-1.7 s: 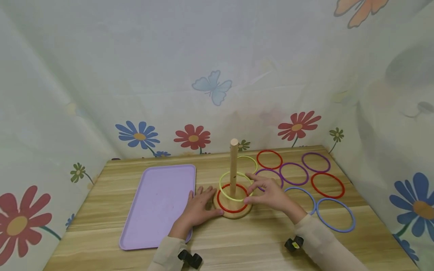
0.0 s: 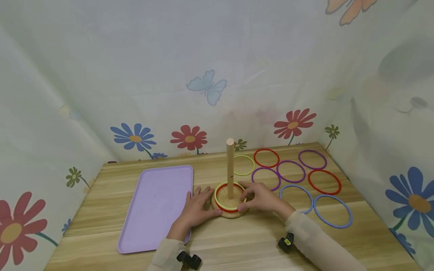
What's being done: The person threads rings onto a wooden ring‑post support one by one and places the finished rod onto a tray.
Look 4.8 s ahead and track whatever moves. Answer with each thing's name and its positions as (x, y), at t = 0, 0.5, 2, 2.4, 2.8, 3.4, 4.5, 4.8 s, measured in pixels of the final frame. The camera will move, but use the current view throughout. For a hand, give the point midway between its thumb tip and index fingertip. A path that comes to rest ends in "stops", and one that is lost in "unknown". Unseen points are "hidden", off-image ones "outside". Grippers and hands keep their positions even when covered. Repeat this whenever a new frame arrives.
right hand: (235, 204) (234, 205) (234, 198) (245, 189) (259, 187) (268, 186) (268, 195) (268, 195)

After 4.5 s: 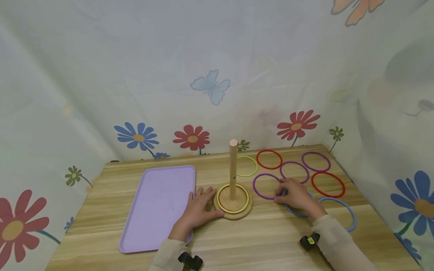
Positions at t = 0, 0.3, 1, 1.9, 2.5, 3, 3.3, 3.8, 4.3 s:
purple plastic ring: (268, 186) (268, 186) (265, 186) (267, 188) (268, 183) (269, 179) (269, 176) (269, 172) (269, 166)
right hand: (270, 196) (270, 197) (267, 196) (268, 198) (269, 192) (270, 188) (270, 187) (270, 182) (272, 177)

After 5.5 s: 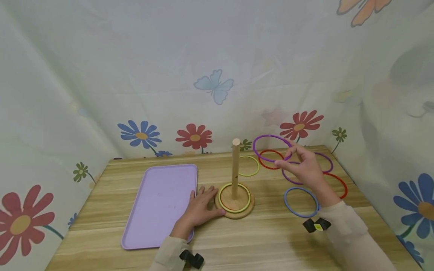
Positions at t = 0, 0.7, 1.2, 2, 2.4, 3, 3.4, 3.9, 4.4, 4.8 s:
purple plastic ring: (273, 148) (271, 138) (269, 134) (264, 132) (258, 135) (251, 140) (245, 146) (243, 153) (241, 160) (240, 166)
right hand: (276, 161) (276, 152) (274, 148) (270, 146) (265, 150) (257, 155) (252, 160) (249, 167) (247, 175) (247, 181)

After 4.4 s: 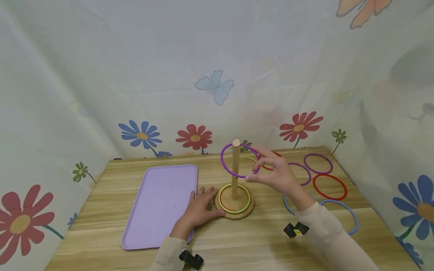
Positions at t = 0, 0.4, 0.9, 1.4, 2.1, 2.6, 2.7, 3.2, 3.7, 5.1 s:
purple plastic ring: (241, 160) (239, 166) (240, 174) (240, 180) (238, 189) (236, 192) (236, 193) (235, 196) stops
right hand: (246, 175) (246, 181) (244, 187) (243, 191) (242, 196) (240, 197) (239, 197) (238, 199) (237, 200) (245, 183)

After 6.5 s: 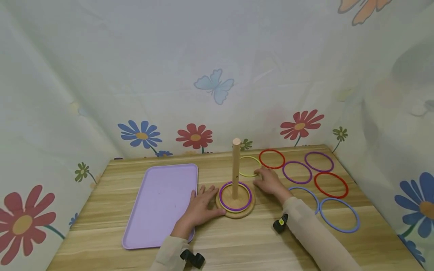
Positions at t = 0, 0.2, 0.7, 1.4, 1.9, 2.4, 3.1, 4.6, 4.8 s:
yellow-green plastic ring: (248, 166) (250, 169) (252, 172) (253, 172) (254, 170) (255, 168) (258, 161) (258, 145) (258, 142)
right hand: (249, 176) (251, 177) (251, 182) (250, 180) (252, 178) (252, 176) (257, 171) (257, 155) (258, 154)

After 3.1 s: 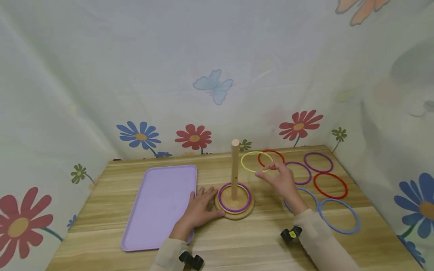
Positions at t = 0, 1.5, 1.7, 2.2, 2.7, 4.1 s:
yellow-green plastic ring: (257, 162) (257, 145) (257, 142) (259, 133) (259, 129) (244, 137)
right hand: (256, 171) (256, 156) (257, 154) (261, 146) (262, 144) (250, 151)

